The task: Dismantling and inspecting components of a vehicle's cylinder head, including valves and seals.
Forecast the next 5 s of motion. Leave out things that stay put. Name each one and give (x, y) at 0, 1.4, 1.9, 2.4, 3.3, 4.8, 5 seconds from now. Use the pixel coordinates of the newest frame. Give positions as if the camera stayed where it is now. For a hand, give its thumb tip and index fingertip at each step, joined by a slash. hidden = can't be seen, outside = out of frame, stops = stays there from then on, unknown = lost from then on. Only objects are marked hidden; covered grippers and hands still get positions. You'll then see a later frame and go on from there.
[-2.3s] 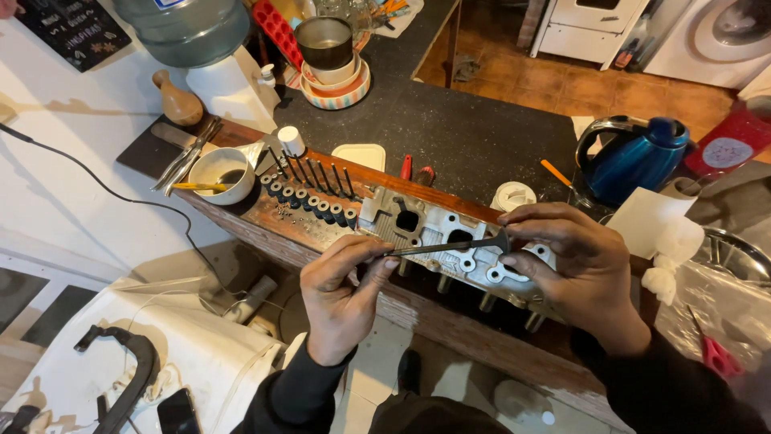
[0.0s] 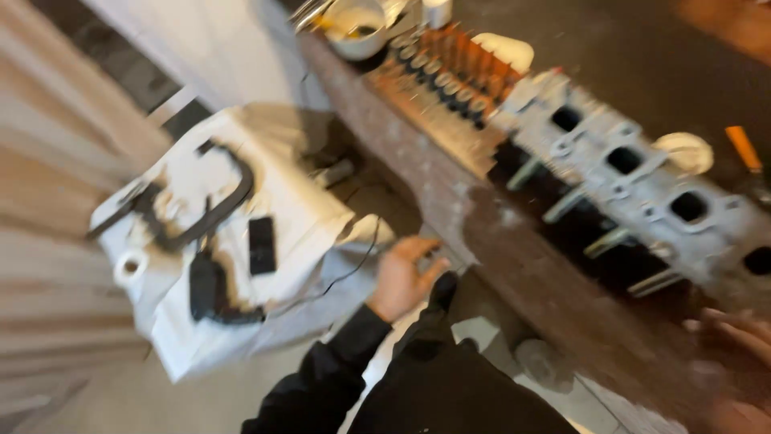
stained white rag: (181, 207) (181, 207) (206, 169) (332, 275) (414, 347) (258, 230) (185, 201)
left hand: (440, 259)/(434, 240) (231, 184)/(243, 176) (207, 183)/(205, 179) (346, 322)/(343, 304) (388, 371)/(401, 349) (246, 240)/(243, 223) (169, 209)/(167, 202)

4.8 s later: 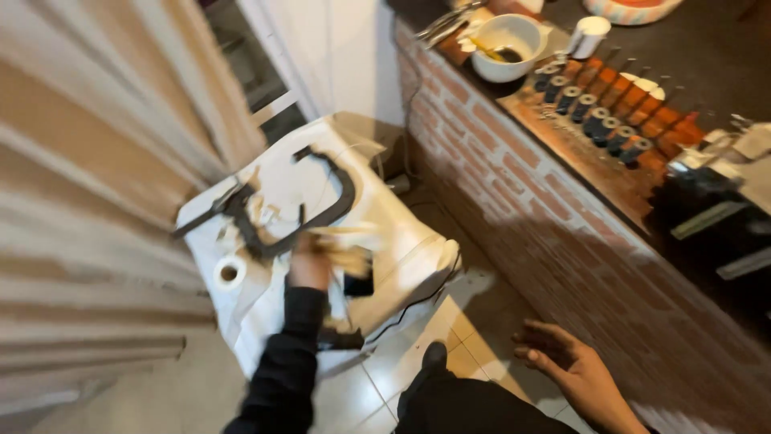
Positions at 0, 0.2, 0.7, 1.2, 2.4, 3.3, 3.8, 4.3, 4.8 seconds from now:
stained white rag: (346, 247) (275, 210) (277, 205) (283, 208) stops
left hand: (331, 256)/(331, 239) (260, 217)/(259, 210) (267, 203)/(259, 185) (556, 220)/(553, 218) (648, 204)/(643, 202) (677, 226)/(676, 227) (686, 237)/(682, 237) (711, 255)/(704, 253) (741, 274)/(719, 268)
right hand: (530, 356)/(526, 322) (528, 363)/(527, 344) (512, 369)/(516, 350) (530, 325)/(530, 315) outside outside outside outside/(752, 315) (753, 294)/(748, 300)

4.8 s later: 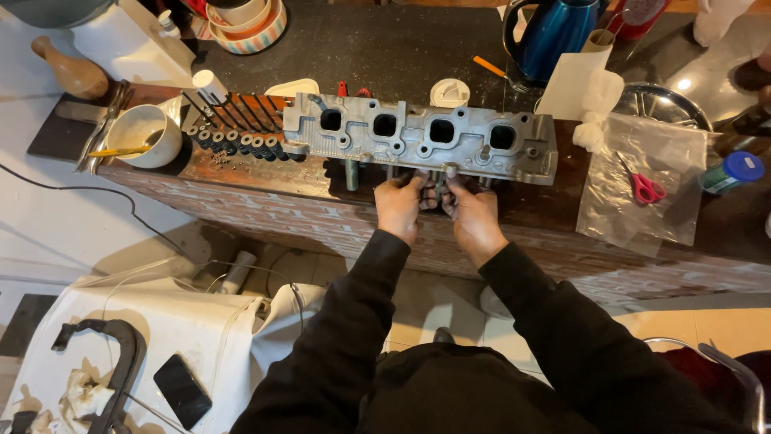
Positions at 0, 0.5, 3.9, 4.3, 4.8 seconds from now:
long metal valve seal pliers: (102, 129) (102, 129) (14, 113) (224, 288) (292, 247)
left hand: (425, 176)/(420, 178) (423, 179)/(421, 180) (66, 156)/(51, 148) (250, 319)/(265, 311) (303, 288)/(316, 277)
right hand: (450, 180)/(453, 184) (473, 176)/(472, 182) unknown

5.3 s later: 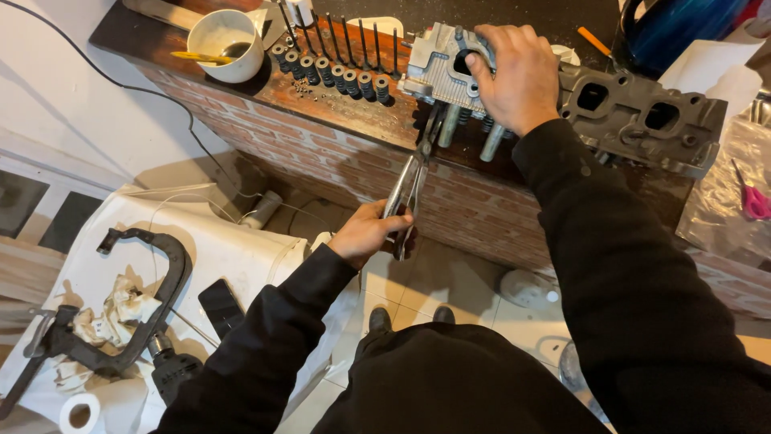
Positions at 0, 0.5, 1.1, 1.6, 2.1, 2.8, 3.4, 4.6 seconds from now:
long metal valve seal pliers: (413, 178) (417, 174) (424, 177) (399, 258) (372, 251) (402, 197) (436, 181) (444, 188)
left hand: (407, 222)/(411, 220) (414, 218)/(411, 211) (418, 227)/(422, 200) (381, 306)/(386, 259) (318, 269)/(315, 262) (387, 251)/(388, 246) (416, 240)/(426, 234) (439, 229)/(436, 230)
right hand: (474, 55)/(485, 28) (447, 75)/(478, 20) (456, 80)/(486, 37) (457, 78)/(485, 27) (466, 200)/(439, 203) (519, 133)/(515, 141) (527, 50)/(544, 51) (505, 64)/(546, 54)

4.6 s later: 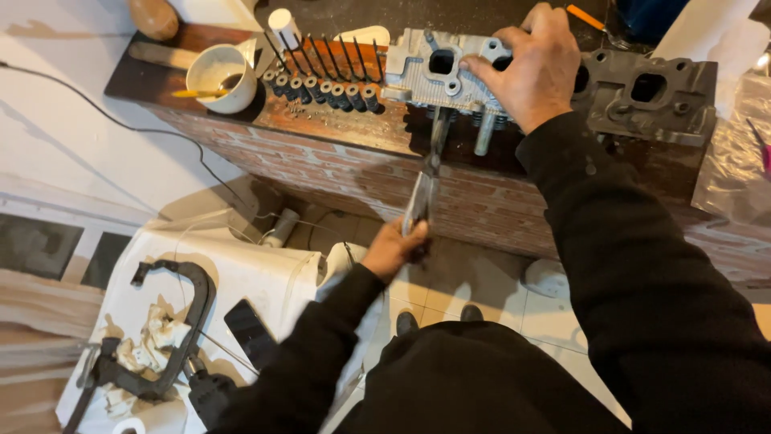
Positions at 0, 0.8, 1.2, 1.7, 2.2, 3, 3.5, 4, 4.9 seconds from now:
long metal valve seal pliers: (425, 187) (376, 277) (423, 276) (424, 257) (423, 210) (441, 182) (447, 192) (439, 181) (427, 272)
left hand: (425, 227)/(424, 229) (368, 330)/(370, 315) (404, 322)/(395, 323) (388, 290)/(390, 263) (424, 263)/(412, 256) (443, 228)/(443, 226) (454, 233)/(448, 233) (437, 229)/(428, 217) (406, 331)/(408, 327)
right hand: (462, 55)/(501, 39) (462, 73)/(498, 55) (503, 181)/(479, 201) (511, 192)/(497, 206) (513, 161)/(498, 183) (527, 50)/(562, 40) (499, 68)/(537, 39) (502, 66)/(540, 41) (515, 70)/(556, 45)

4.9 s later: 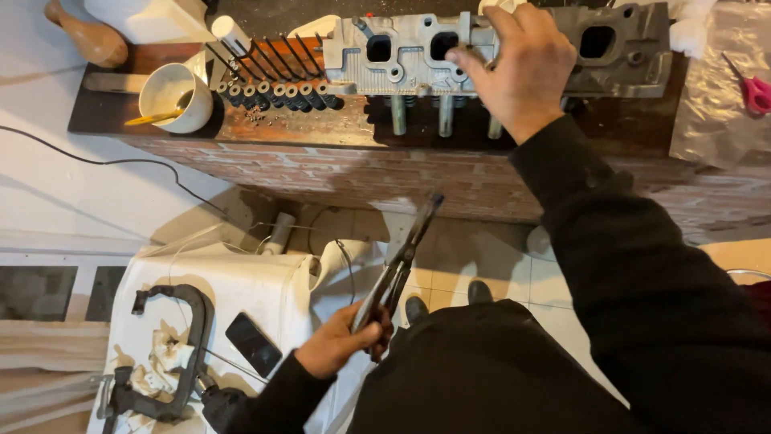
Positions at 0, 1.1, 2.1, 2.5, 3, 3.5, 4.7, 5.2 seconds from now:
long metal valve seal pliers: (396, 270) (399, 207) (421, 176) (428, 179) (415, 177) (413, 175) (405, 237) (444, 182)
left hand: (380, 333)/(385, 328) (402, 274)/(395, 263) (428, 220)/(427, 224) (425, 216)/(432, 222) (423, 223)/(423, 219) (414, 234)/(407, 219) (377, 281)/(378, 250) (450, 234)/(455, 223)
right hand: (451, 52)/(485, 21) (502, 157)/(495, 192) (512, 4)/(530, 9) (490, 28)/(510, 15) (495, 19)/(512, 8) (497, 26)/(514, 17) (508, 185)/(493, 203) outside/(640, 25)

